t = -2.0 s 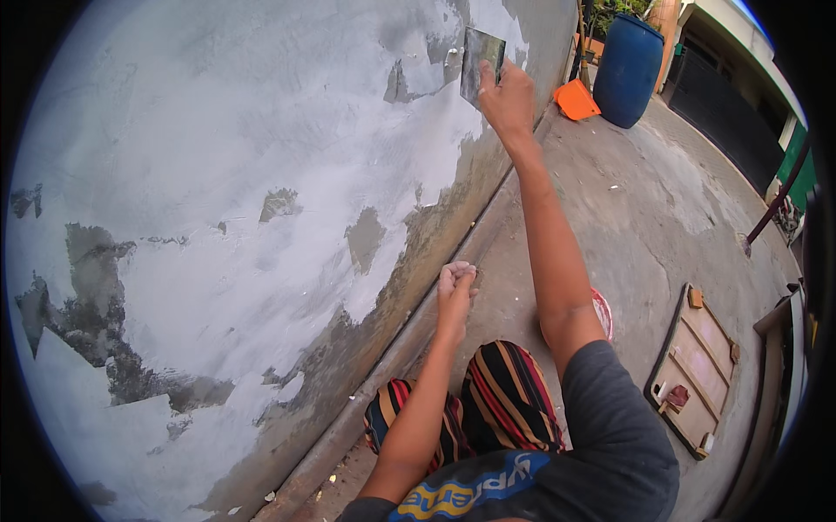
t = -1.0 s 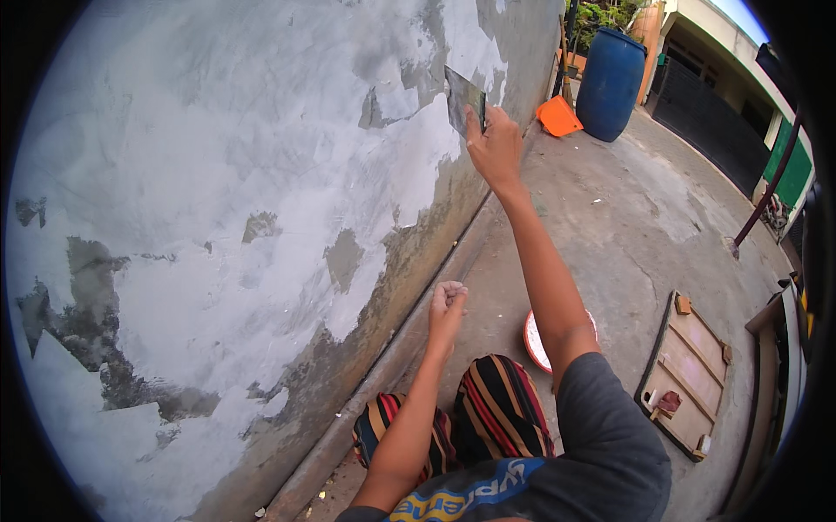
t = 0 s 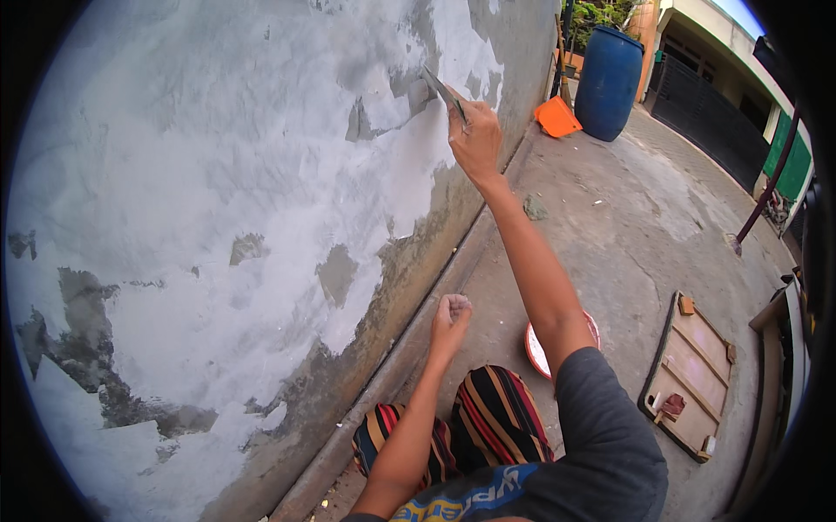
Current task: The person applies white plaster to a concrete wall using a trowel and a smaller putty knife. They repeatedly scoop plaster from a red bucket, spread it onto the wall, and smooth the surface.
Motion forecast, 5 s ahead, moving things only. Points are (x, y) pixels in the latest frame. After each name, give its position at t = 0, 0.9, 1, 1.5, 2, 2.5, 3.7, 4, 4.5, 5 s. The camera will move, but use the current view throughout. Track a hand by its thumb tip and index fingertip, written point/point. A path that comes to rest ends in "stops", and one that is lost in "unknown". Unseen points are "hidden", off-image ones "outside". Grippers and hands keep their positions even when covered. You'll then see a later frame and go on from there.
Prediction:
wide rectangular metal trowel: (445, 95) (421, 135) (408, 160) (423, 128) (441, 94) (436, 103) (434, 113) (420, 146) (432, 107) (443, 70)
right hand: (452, 110)/(449, 86) (432, 153)/(422, 131) (423, 175)/(412, 155) (423, 155)/(421, 125) (455, 115)/(446, 90) (435, 134)/(436, 101) (441, 142)/(438, 113) (439, 160)/(435, 137) (432, 127)/(432, 107) (441, 92)/(444, 73)

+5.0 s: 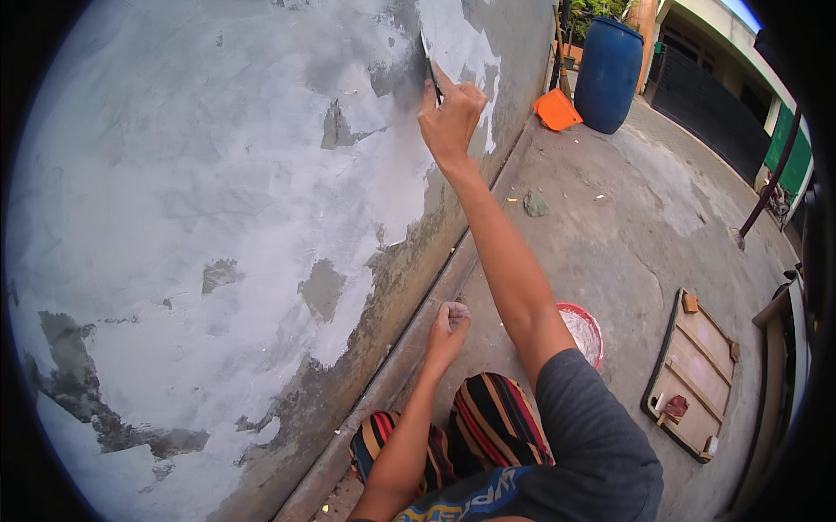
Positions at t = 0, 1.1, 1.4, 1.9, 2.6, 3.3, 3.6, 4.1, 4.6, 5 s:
wide rectangular metal trowel: (431, 65) (422, 94) (419, 120) (430, 106) (453, 87) (458, 89) (434, 95) (430, 86) (440, 109) (432, 102)
right hand: (429, 89)/(432, 68) (430, 111)/(429, 87) (433, 137)/(429, 113) (442, 118)/(441, 103) (459, 108)/(456, 92) (465, 105)/(464, 102) (445, 108)/(444, 100) (445, 100)/(444, 94) (450, 125)/(447, 102) (449, 127)/(438, 102)

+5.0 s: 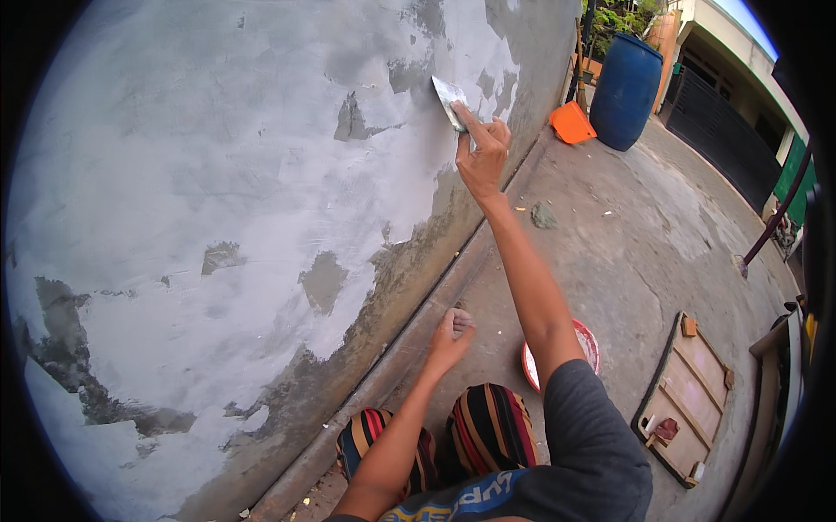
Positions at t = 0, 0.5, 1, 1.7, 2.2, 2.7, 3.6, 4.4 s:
wide rectangular metal trowel: (451, 103) (448, 112) (456, 109) (458, 131) (458, 113) (467, 112) (466, 74) (442, 61)
right hand: (465, 130)/(456, 103) (451, 145)/(449, 114) (467, 139)/(461, 113) (475, 151)/(459, 130) (468, 141)/(461, 115) (468, 132)/(466, 109) (455, 89)/(460, 69) (446, 73)/(452, 66)

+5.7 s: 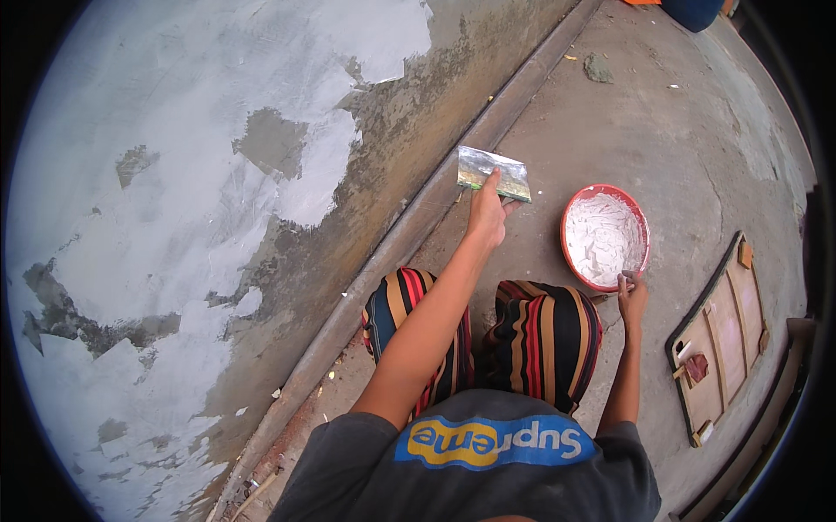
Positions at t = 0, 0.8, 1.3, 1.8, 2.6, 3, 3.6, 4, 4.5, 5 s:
wide rectangular metal trowel: (494, 174) (509, 178) (524, 167) (535, 179) (540, 184) (536, 182) (532, 181) (538, 191) (529, 190) (541, 193)
small putty knife with yellow handle: hidden hidden (627, 314) (599, 231) (596, 228) (606, 223) (595, 225) (588, 217) (608, 193) (576, 202)
left hand: (497, 167)/(499, 167) (513, 175)/(518, 174) (529, 181)/(530, 174) (541, 192)/(537, 189) (545, 202)/(540, 194) (542, 198)/(538, 188) (539, 199)/(534, 195) (542, 208)/(535, 197) (534, 207)/(529, 196) (542, 214)/(535, 198)
right hand: (614, 276)/(625, 271) (590, 295)/(592, 296) (636, 308)/(635, 304) (605, 251)/(608, 241) (601, 244)/(602, 236) (610, 240)/(613, 232) (600, 243)/(603, 235) (593, 235)/(597, 226) (611, 213)/(611, 204) (584, 215)/(586, 206)

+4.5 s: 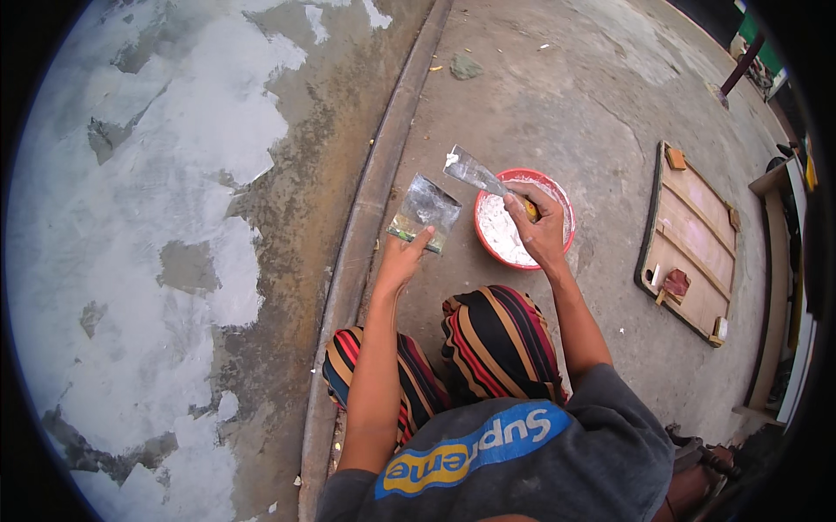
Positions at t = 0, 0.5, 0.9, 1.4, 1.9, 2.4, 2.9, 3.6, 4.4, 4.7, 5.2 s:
wide rectangular metal trowel: (425, 214) (437, 212) (409, 207) (435, 223) (430, 212) (428, 209) (433, 204) (397, 207) (403, 208) (410, 209) (412, 211)
small putty knife with yellow handle: (494, 184) (469, 206) (490, 210) (455, 191) (466, 203) (488, 192) (495, 187) (459, 209) (468, 200) (468, 189) (468, 199)
left hand: (433, 227)/(428, 219) (443, 231)/(435, 218) (416, 217)/(419, 212) (441, 229)/(434, 217) (435, 230)/(428, 219) (436, 224)/(423, 206) (423, 228)/(395, 195) (405, 207)/(406, 202) (413, 214)/(412, 210) (418, 216)/(415, 209) (421, 219)/(415, 211)
right hand: (504, 201)/(502, 192) (481, 214)/(481, 205) (500, 218)/(497, 214) (472, 201)/(475, 191) (475, 212)/(479, 204) (466, 218)/(471, 220) (465, 218)/(471, 221) (475, 222)/(469, 226) (479, 213)/(479, 206) stops

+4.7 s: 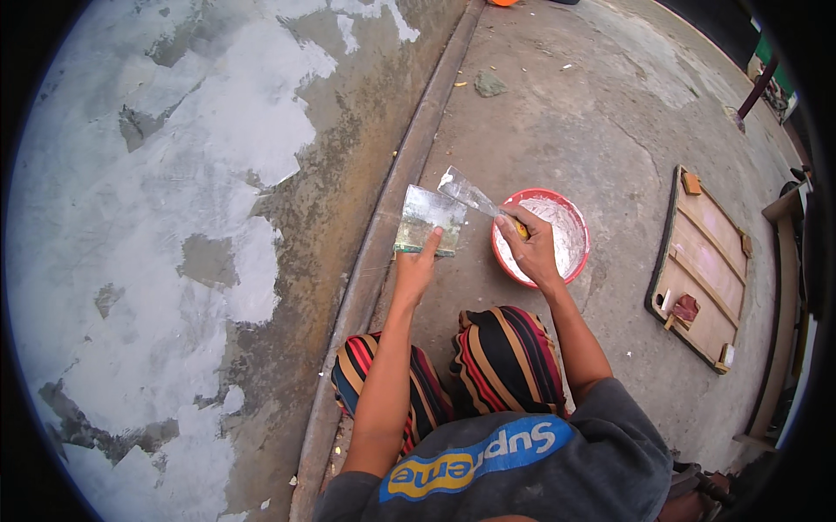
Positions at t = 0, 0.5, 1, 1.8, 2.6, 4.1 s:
small putty knife with yellow handle: (487, 206) (487, 216) (483, 211) (487, 204) (496, 206) (564, 251)
left hand: (438, 229)/(434, 222) (440, 233)/(434, 224) (441, 235)/(438, 230) (435, 239)/(430, 236) (420, 253)/(421, 218) (426, 229)/(412, 212)
right hand: (496, 223)/(497, 215) (497, 229)/(499, 219) (495, 224)/(497, 213) (497, 219)/(500, 209) (506, 223)/(512, 213) (570, 260)/(566, 262)

